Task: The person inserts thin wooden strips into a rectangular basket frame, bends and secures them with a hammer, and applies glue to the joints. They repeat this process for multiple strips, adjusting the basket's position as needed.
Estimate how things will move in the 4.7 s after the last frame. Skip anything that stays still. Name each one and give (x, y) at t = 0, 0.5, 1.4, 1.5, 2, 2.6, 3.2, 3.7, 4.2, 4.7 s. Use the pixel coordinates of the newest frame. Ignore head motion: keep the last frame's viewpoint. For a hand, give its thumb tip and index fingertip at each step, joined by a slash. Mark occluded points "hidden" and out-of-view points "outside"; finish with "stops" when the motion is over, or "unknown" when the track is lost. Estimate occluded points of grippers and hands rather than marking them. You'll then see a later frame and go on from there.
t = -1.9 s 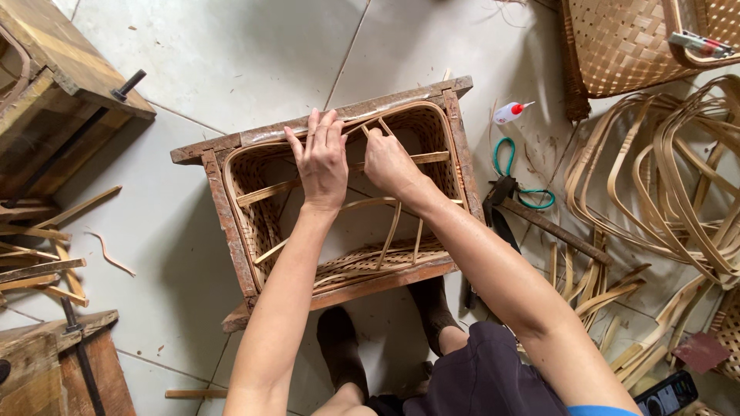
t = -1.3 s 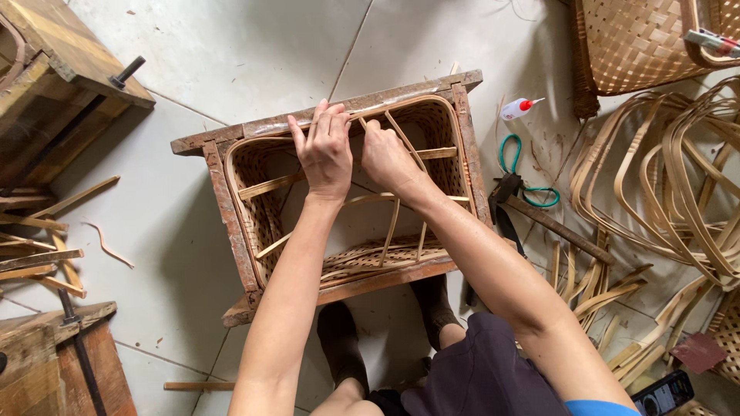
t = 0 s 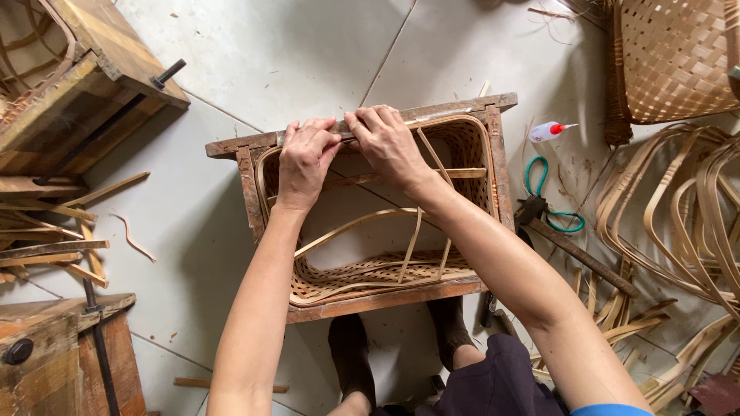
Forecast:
woven basket in wooden frame: (375, 210) (378, 209) (353, 218) (350, 221) (351, 231) (378, 225) (380, 222) (379, 224) (380, 224) (364, 237)
thin bamboo strip: hidden hidden hidden hidden (572, 309) (432, 249) (403, 224) (406, 227) (401, 230) (396, 229)
left hand: (338, 144)/(335, 140) (345, 241)/(348, 223) (347, 319)/(345, 292) (344, 323)/(341, 294) (365, 343)/(360, 316) (388, 326)/(382, 302) (390, 301)/(373, 277) (347, 162)/(347, 153) (346, 162)/(348, 153) (276, 189)/(285, 180)
right hand: (355, 138)/(347, 109) (372, 245)/(359, 217) (398, 321)/(385, 294) (452, 299)/(451, 278) (568, 295)/(572, 290) (425, 159)/(416, 156) (385, 163)/(385, 172) (380, 175)/(386, 175) (375, 180)/(376, 177) (561, 246)/(553, 232)

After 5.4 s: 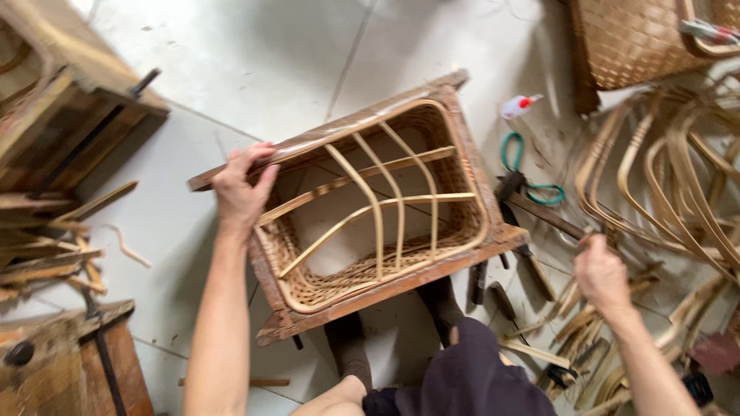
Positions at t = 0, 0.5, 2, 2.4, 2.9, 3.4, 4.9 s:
hammer with wooden handle: (546, 216) (546, 216) (546, 216) (546, 216) (562, 226) (547, 197) (496, 132)
thin bamboo strip: (584, 240) (356, 215) (355, 214) (348, 211) stops
left hand: (273, 165)/(270, 153) (288, 156)/(286, 150) (299, 140)/(292, 136) (267, 83)/(273, 82) (279, 164)/(309, 147) (267, 167)/(291, 150) (291, 300)/(266, 268)
right hand: (580, 244)/(584, 238) (329, 151)/(320, 155) (338, 183)/(335, 164) (430, 193)/(416, 175) (523, 213)/(530, 192) (528, 181)/(531, 170) (481, 127)/(486, 89)

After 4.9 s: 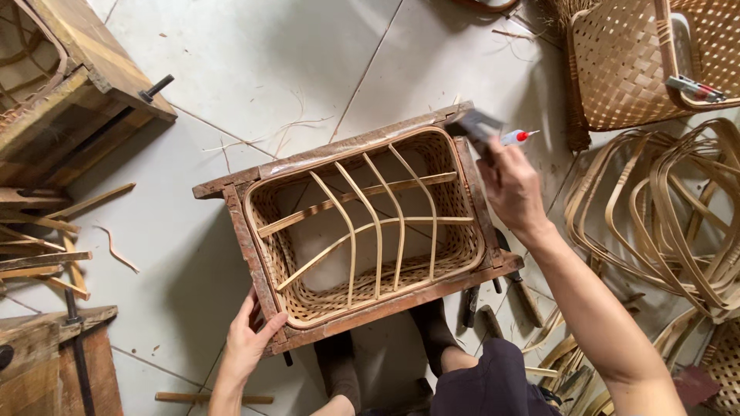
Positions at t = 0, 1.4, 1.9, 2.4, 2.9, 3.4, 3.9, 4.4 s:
hammer with wooden handle: (497, 168) (392, 305) (447, 311) (531, 309) (519, 267) (499, 189) (446, 164) (330, 184)
left hand: (285, 316)/(260, 282) (255, 292)/(253, 272) (320, 330)/(342, 301) (326, 344)/(343, 313) (329, 345)/(342, 313) (331, 341)/(341, 309) (314, 321)/(300, 291) (291, 294)/(265, 270)
right hand: (482, 161)/(489, 126) (366, 313)/(336, 294) (431, 324)/(401, 297) (517, 311)/(521, 285) (507, 268)/(514, 237) (481, 179)/(490, 144) (435, 165)/(431, 126) (331, 186)/(306, 151)

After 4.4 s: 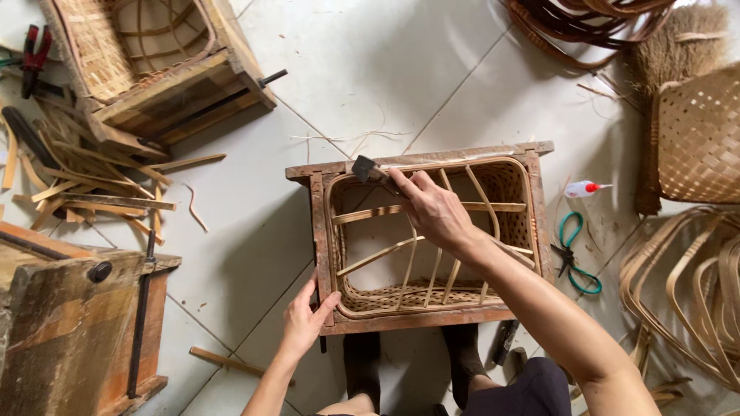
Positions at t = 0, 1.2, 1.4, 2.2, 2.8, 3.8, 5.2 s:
woven basket in wooden frame: (428, 237) (427, 243) (431, 238) (429, 237) (428, 241) (432, 236) (414, 217)
hammer with wooden handle: (410, 199) (546, 208) (548, 215) (612, 277) (580, 289) (567, 292) (569, 341)
left hand: (338, 294)/(317, 265) (335, 299)/(320, 278) (336, 299)/(318, 272) (381, 340)/(395, 312) (418, 337)/(442, 315) (333, 272)/(317, 240) (288, 250)/(276, 237)
right hand: (403, 202)/(390, 165) (527, 206)/(536, 172) (532, 221)/(538, 191) (594, 282)/(603, 271) (567, 292)/(588, 277) (554, 284)/(577, 271) (549, 238)/(556, 219)

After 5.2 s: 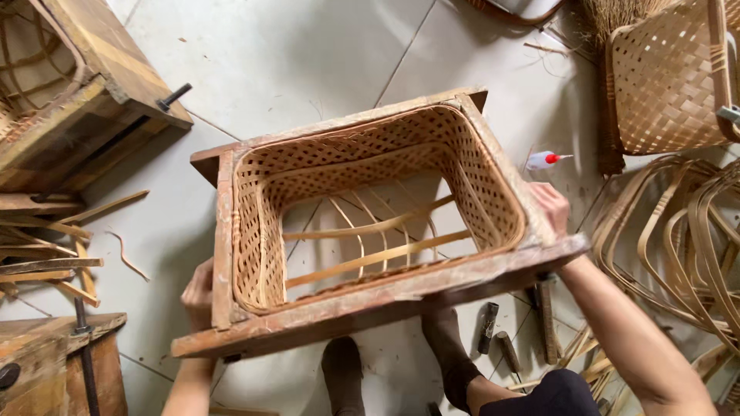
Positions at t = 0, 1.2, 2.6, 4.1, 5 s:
woven basket in wooden frame: (370, 214) (366, 260) (372, 262) (386, 238) (378, 245)
hammer with wooden handle: (546, 312) (536, 272) (466, 291) (282, 259) (602, 221)
left hand: (239, 276)/(224, 264) (262, 274)/(234, 253) (264, 277)/(236, 259) (275, 252)/(245, 235) (269, 260)/(243, 244)
right hand: (514, 208)/(518, 188) (542, 242)/(564, 241) (454, 318)/(474, 324) (319, 241)/(326, 254) (635, 195)/(638, 201)

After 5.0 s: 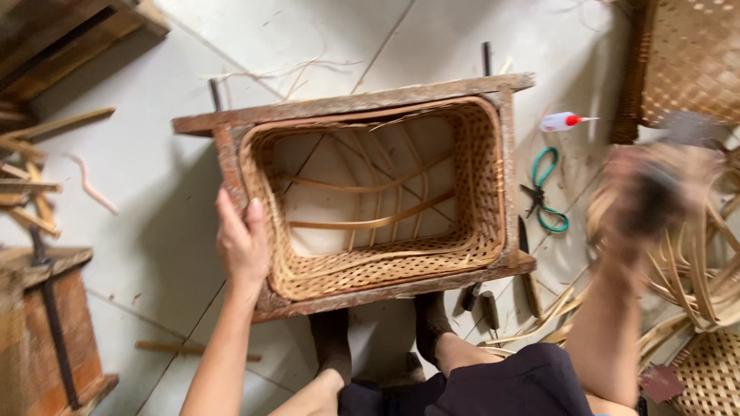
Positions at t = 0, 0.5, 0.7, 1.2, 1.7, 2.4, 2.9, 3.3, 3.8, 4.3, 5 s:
woven basket in wooden frame: (373, 199) (370, 202) (372, 204) (375, 208) (370, 171) (363, 184) (373, 180) (374, 186) (374, 186) (374, 186) (358, 191)
hammer with wooden handle: (653, 191) (541, 201) (538, 202) (567, 210) stops
white glue bottle with red cap: (561, 121) (561, 121) (561, 121) (561, 121) (561, 121) (561, 121) (561, 121) (561, 121) (561, 121) (569, 121) (593, 145)
left hand: (255, 204)/(225, 184) (236, 217)/(230, 192) (239, 221)/(229, 197) (251, 232)/(239, 205) (188, 223)/(203, 193) (228, 204)/(215, 189) (283, 131)/(252, 84) (256, 69)/(196, 15) (367, 89)/(332, 22) (486, 235)/(496, 176) (256, 261)/(237, 235)
right hand: (647, 170)/(648, 176) (528, 178)/(546, 174) (528, 180)/(548, 177) (493, 177)/(490, 180) (532, 175)/(534, 158) (499, 161)/(502, 142) (497, 165)/(496, 138) (516, 170)/(522, 153) (543, 161)/(554, 151) (556, 111)/(595, 96) (601, 150)/(598, 129)

